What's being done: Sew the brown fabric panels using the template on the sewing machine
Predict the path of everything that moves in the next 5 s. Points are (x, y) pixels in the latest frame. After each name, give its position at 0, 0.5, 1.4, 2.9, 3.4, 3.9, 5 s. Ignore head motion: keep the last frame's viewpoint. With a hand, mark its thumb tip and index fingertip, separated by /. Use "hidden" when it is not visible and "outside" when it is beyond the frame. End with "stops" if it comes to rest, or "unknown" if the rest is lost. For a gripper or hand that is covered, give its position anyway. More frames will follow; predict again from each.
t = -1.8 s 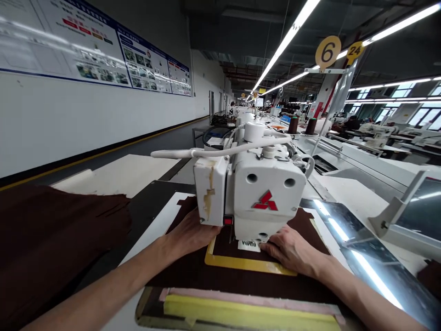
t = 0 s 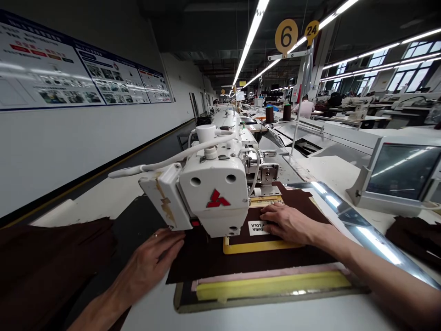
left hand: (178, 245)/(187, 236) (223, 267)/(229, 244) (220, 267)/(228, 250) unknown
right hand: (264, 226)/(260, 222) (243, 235)/(239, 228) (244, 237)/(242, 227) (239, 235)/(234, 223) (240, 239)/(235, 223) stops

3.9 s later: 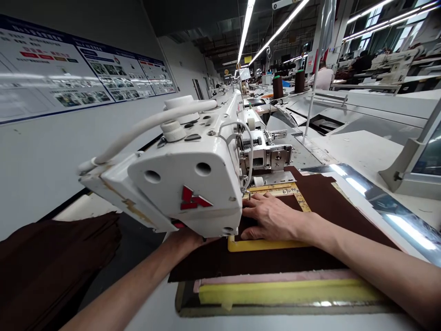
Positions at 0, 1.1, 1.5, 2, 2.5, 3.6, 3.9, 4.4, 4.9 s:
brown fabric panel with white label: (262, 229) (261, 230) (262, 231) (261, 232) (261, 227) (263, 237) (266, 247) (270, 265) (273, 287)
yellow-framed sewing template: (269, 219) (267, 220) (267, 221) (267, 222) (267, 217) (269, 227) (272, 236) (276, 254) (280, 275)
left hand: (207, 212)/(219, 216) (219, 237)/(218, 226) (213, 258)/(221, 234) (213, 258)/(219, 238) (215, 259)/(216, 242) (212, 264)/(216, 241) (213, 265)/(218, 247) (219, 286)/(230, 269) (221, 301)/(236, 289)
right hand: (243, 237)/(239, 221) (244, 238)/(237, 218) (244, 238)/(237, 218) (244, 239)/(236, 218) (244, 232)/(236, 215) (243, 246)/(236, 224) (244, 259)/(237, 232) (244, 284)/(236, 243) (243, 312)/(236, 263)

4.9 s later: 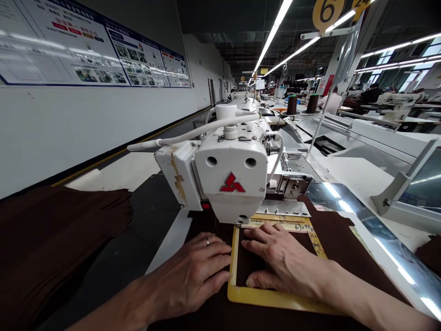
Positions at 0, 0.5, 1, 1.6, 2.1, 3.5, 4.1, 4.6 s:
brown fabric panel with white label: (272, 270) (270, 270) (270, 269) (271, 272) (271, 273) (272, 261) stops
left hand: (228, 274)/(241, 267) (232, 268)/(240, 265) (221, 311)/(230, 248) (222, 309)/(232, 257) (231, 311)/(242, 276) (236, 266)/(243, 234) (269, 292)/(276, 247) (292, 325)/(279, 254)
right hand: (245, 286)/(240, 250) (246, 285)/(238, 247) (249, 275)/(239, 244) (256, 282)/(245, 247) (264, 272)/(254, 243) (306, 264)/(294, 239) (303, 264)/(298, 245) (294, 275)/(295, 241)

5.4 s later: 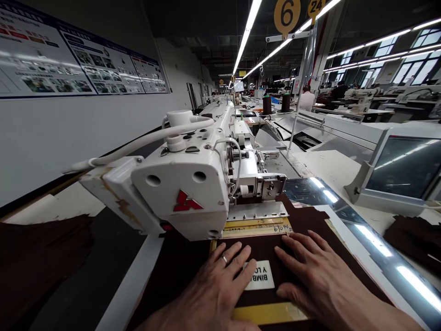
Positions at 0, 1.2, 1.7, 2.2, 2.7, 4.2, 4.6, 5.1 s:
brown fabric panel with white label: (254, 279) (233, 283) (218, 285) (204, 287) (192, 290) (170, 297) (168, 293) (169, 288)
yellow-framed sewing template: (258, 271) (237, 274) (223, 276) (207, 278) (195, 281) (176, 282) (176, 280) (176, 277)
left hand: outside/(260, 265) outside/(257, 257) outside/(247, 258) outside/(235, 259) outside/(226, 260) (215, 306)/(224, 258) (201, 293)/(217, 267) (207, 280)/(223, 256)
right hand: (277, 285)/(274, 249) (260, 289)/(254, 253) (247, 292)/(243, 255) (229, 288)/(230, 257) (218, 289)/(221, 261) (229, 313)/(218, 297) outside/(214, 313) outside/(212, 315)

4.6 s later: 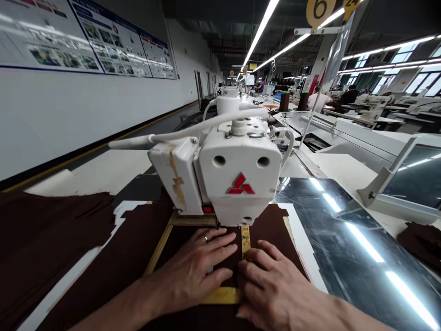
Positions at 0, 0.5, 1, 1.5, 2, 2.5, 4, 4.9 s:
brown fabric panel with white label: (196, 267) (198, 263) (198, 264) (198, 262) (200, 255) (202, 246) (211, 224) (220, 227)
yellow-framed sewing template: (203, 257) (201, 254) (202, 255) (201, 253) (202, 248) (204, 238) (209, 214) (221, 217)
left hand: (226, 270)/(240, 249) (232, 259)/(245, 239) (227, 278)/(241, 253) (227, 276)/(240, 253) (229, 269)/(240, 248) (227, 255)/(240, 239) (218, 241)/(230, 228) (152, 267)/(160, 242)
right hand: (231, 316)/(240, 288) (229, 320)/(237, 290) (228, 314)/(237, 294) (229, 308)/(239, 297) (231, 300)/(239, 284) (236, 280)/(243, 269) (253, 256)/(257, 260) (312, 259)/(304, 255)

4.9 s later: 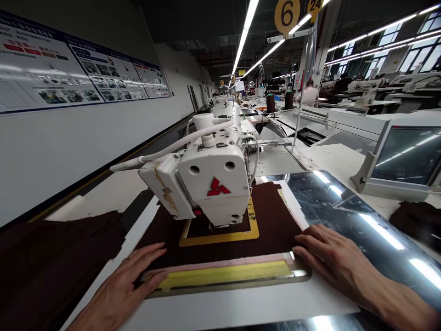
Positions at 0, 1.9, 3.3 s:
brown fabric panel with white label: (217, 230) outside outside
yellow-framed sewing template: (220, 222) (264, 205) (264, 205)
left hand: (160, 274)/(166, 250) outside outside
right hand: (301, 249)/(296, 246) outside/(356, 325) outside

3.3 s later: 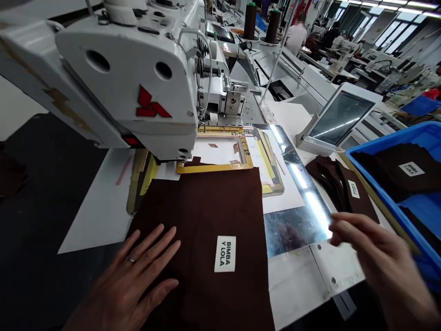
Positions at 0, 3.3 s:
right hand: (327, 222)/(319, 216) outside

